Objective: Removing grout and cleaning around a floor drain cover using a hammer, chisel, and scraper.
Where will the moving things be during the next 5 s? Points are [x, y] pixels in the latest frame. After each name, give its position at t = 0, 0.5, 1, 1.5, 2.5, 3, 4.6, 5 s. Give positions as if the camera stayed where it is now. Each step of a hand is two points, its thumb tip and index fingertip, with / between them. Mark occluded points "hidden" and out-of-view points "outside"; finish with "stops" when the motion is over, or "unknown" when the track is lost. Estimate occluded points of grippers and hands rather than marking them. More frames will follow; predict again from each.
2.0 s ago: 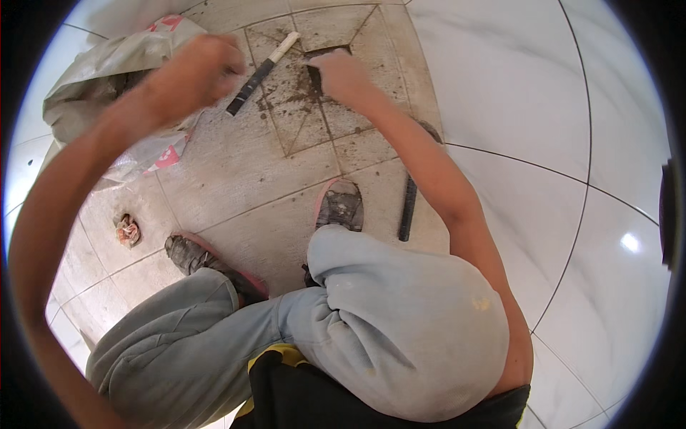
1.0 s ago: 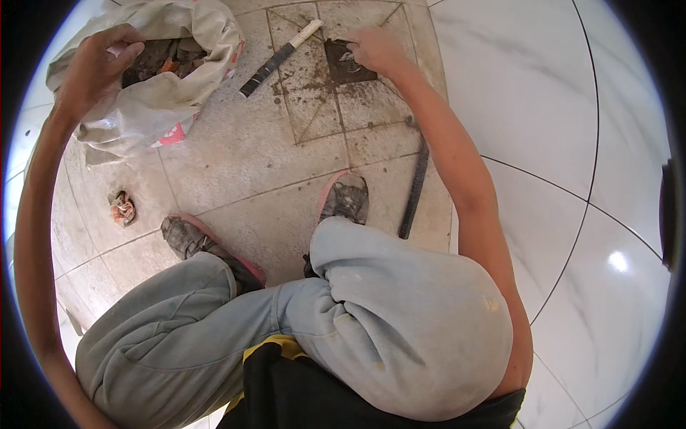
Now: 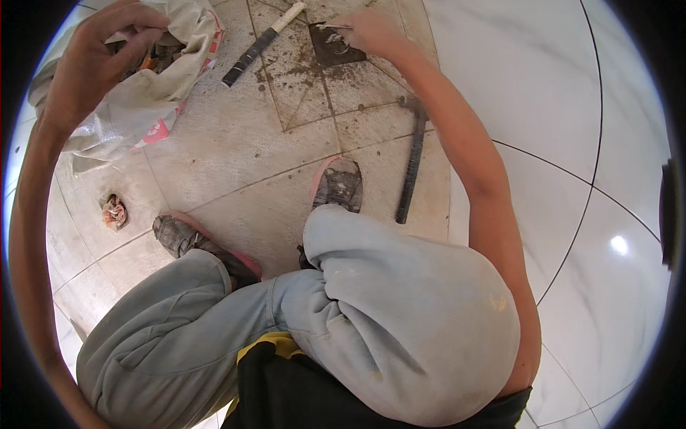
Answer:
flat metal scraper with cream grip: [334, 27] [341, 22] [361, 32] [335, 32] [350, 30] [350, 38] [363, 19] [367, 14]
left hand: [140, 41]/[149, 29] [153, 74]/[141, 73] [167, 175]/[168, 167] [176, 160]/[179, 155] [173, 153]/[174, 151] [177, 154]/[178, 152] [183, 150]/[184, 148] [182, 157]/[184, 156]
right hand: [345, 36]/[328, 29] [341, 36]/[348, 31] [363, 25]/[359, 16] [346, 33]/[335, 24] [372, 41]/[369, 36] [370, 52]/[371, 48] [355, 35]/[366, 47] [366, 33]/[381, 40]

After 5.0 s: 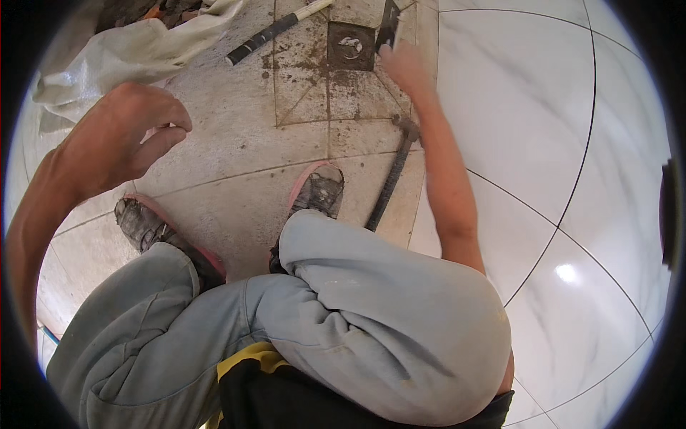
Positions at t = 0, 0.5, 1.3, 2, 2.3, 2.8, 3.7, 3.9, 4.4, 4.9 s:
flat metal scraper with cream grip: [388, 26] [370, 41] [367, 36] [378, 37] [375, 35] [371, 39] [347, 39] [338, 37] [389, 40] [367, 92]
left hand: [172, 133]/[174, 131] [165, 137]/[167, 135] [175, 132]/[175, 130] [176, 127]/[177, 127] [183, 126]/[185, 125] [189, 130]/[189, 128] [299, 85]/[317, 65] [300, 50]/[316, 28] [326, 69]/[341, 50] [297, 52]/[311, 43]
right hand: [381, 44]/[391, 53] [377, 59]/[392, 68] [366, 57]/[378, 69] [370, 54]/[377, 66] [363, 55]/[364, 69] [351, 58]/[356, 76] [341, 46]/[349, 50] [336, 53]/[346, 56] [381, 50]/[382, 51] [374, 103]/[379, 108]

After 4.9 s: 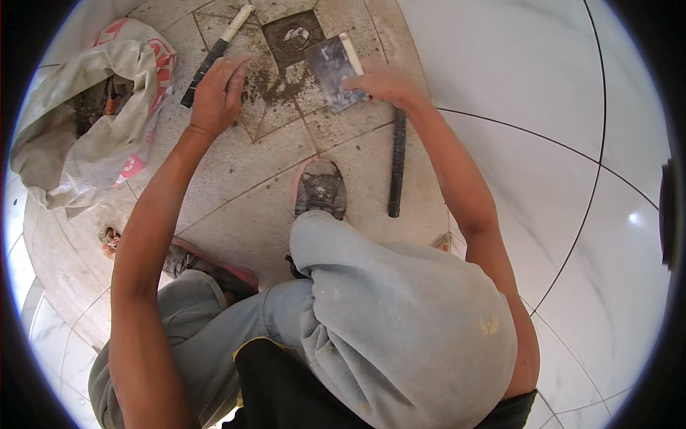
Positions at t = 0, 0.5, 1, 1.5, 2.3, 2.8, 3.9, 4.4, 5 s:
flat metal scraper with cream grip: [336, 73] [346, 67] [389, 13] [322, 35] [298, 24] [302, 31] [308, 37] [302, 38] [311, 31]
black and cream chisel: [218, 54] [218, 54] [218, 54] [196, 30] [199, 38] stops
left hand: [240, 72]/[249, 57] [246, 77]/[250, 53] [275, 74]/[280, 56] [208, 44]/[212, 21] [271, 14]/[267, 6] [275, 28]/[274, 19] [287, 31]/[284, 22] [279, 35]/[279, 28] [285, 23]/[281, 15]
right hand: [347, 81]/[357, 84] [340, 79]/[348, 86] [391, 33]/[399, 35] [341, 44]/[345, 37] [318, 11]/[315, 2] [321, 19]/[322, 10] [333, 26]/[337, 19] [322, 29]/[326, 21] [332, 22]/[332, 16]

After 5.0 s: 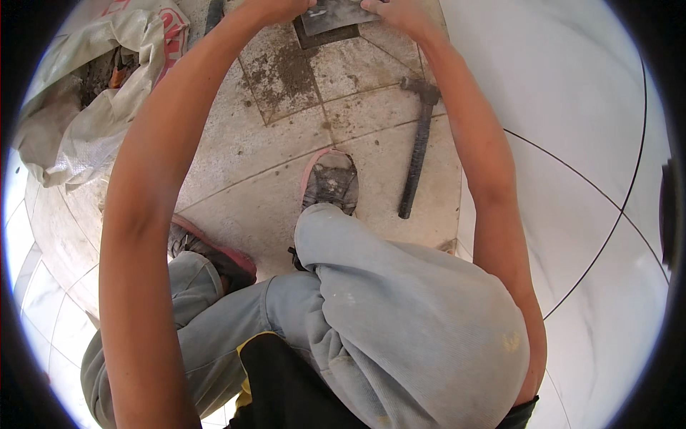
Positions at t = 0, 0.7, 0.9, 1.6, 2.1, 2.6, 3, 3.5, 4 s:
flat metal scraper with cream grip: [338, 13] [325, 15] [334, 19] [357, 14] [336, 20] [366, 17] [295, 83] [283, 75] [295, 13]
black and cream chisel: [214, 11] [214, 11] [214, 11] [214, 11] [214, 11] [214, 11] [214, 11] [214, 11] [194, 21]
left hand: [309, 1]/outside [296, 6]/outside [299, 14]/[302, 4] [320, 9]/outside [312, 11]/outside outside [114, 89]/[128, 62] [138, 171]/[142, 141] [208, 99]/[219, 64]
right hand: [361, 6]/outside [349, 8]/outside [353, 12]/[354, 4] [376, 15]/[381, 3] [364, 20]/[367, 13] [362, 41]/[367, 30] [317, 100]/[311, 81] [284, 64]/[281, 55] [296, 9]/[300, 6]

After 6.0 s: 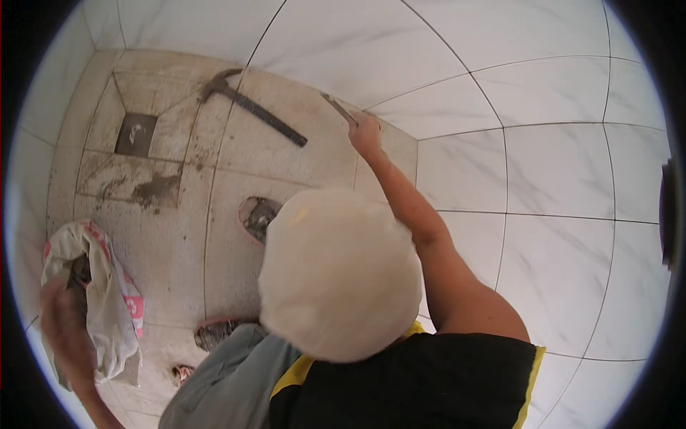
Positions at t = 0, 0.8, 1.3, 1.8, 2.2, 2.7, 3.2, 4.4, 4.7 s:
flat metal scraper with cream grip: [340, 109] [306, 110] [219, 86] [277, 115] [288, 123] [245, 83] [261, 115] [148, 189] [196, 73]
claw hammer with black handle: [253, 107] [241, 123] [69, 377] outside outside outside outside stops
white woven rubble sack with red print: [93, 300] [93, 300] [93, 300] [93, 300] [93, 300] [93, 300] [93, 300] [97, 312] [99, 324]
left hand: [64, 297]/[61, 280] [232, 107]/[222, 119] [101, 388]/[73, 361] outside [199, 403]/[185, 404] [198, 426]/[189, 427] outside [59, 339]/[42, 322] unknown
right hand: [350, 119]/[351, 116] [317, 111]/[307, 104] [228, 90]/[230, 84] [298, 124]/[299, 116] [292, 135]/[298, 129] [250, 106]/[256, 102] [272, 133]/[272, 124] [174, 164]/[179, 159] [205, 82]/[208, 78]

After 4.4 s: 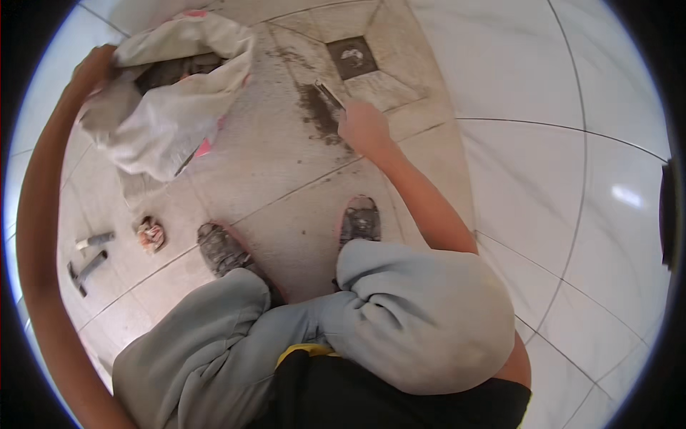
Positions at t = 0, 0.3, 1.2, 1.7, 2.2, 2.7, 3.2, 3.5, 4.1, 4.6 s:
flat metal scraper with cream grip: [330, 98] [446, 89] [342, 129] [335, 54] outside outside [229, 36] outside outside [254, 17]
white woven rubble sack with red print: [169, 92] [159, 99] [125, 128] stops
right hand: [369, 113]/[373, 115] [444, 101]/[447, 102] [347, 156]/[350, 145] [344, 77]/[349, 77] outside outside [248, 31]/[251, 29] outside [359, 2]/outside [261, 25]/[272, 19]

